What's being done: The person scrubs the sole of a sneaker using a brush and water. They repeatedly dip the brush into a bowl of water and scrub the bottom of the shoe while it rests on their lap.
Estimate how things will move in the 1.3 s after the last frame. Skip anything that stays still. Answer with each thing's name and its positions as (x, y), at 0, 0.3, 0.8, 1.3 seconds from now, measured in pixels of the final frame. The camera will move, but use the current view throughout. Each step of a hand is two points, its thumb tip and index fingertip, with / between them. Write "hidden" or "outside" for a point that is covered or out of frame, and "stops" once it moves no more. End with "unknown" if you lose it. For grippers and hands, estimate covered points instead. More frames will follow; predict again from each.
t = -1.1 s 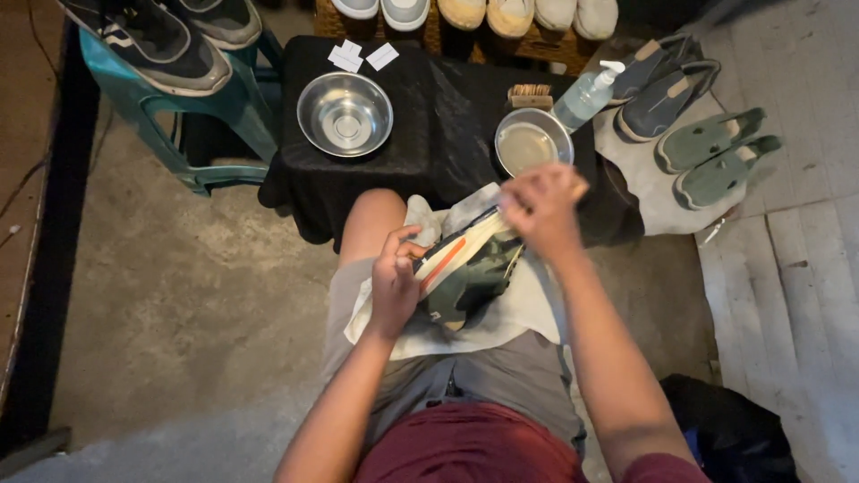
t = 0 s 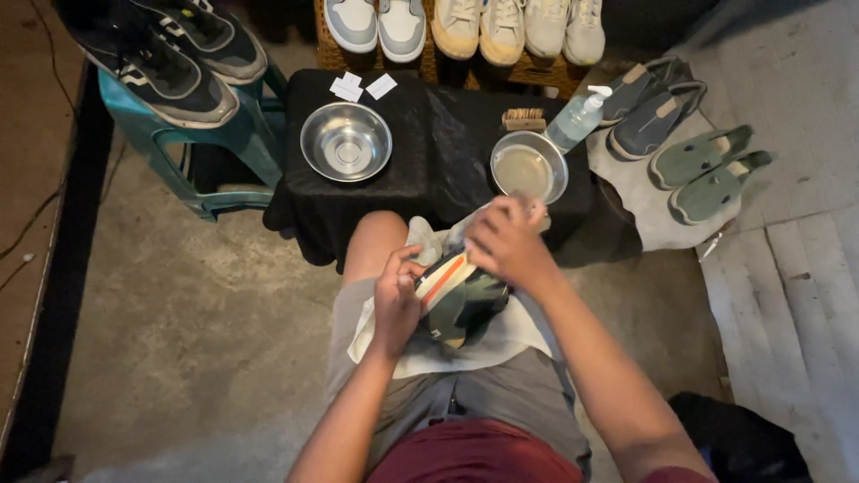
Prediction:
wooden scrub brush: (523, 221) (550, 204) (525, 221) (527, 214)
right hand: (468, 243)/(473, 236) (507, 195)/(512, 189) (465, 250)/(472, 244) (480, 239)/(485, 232)

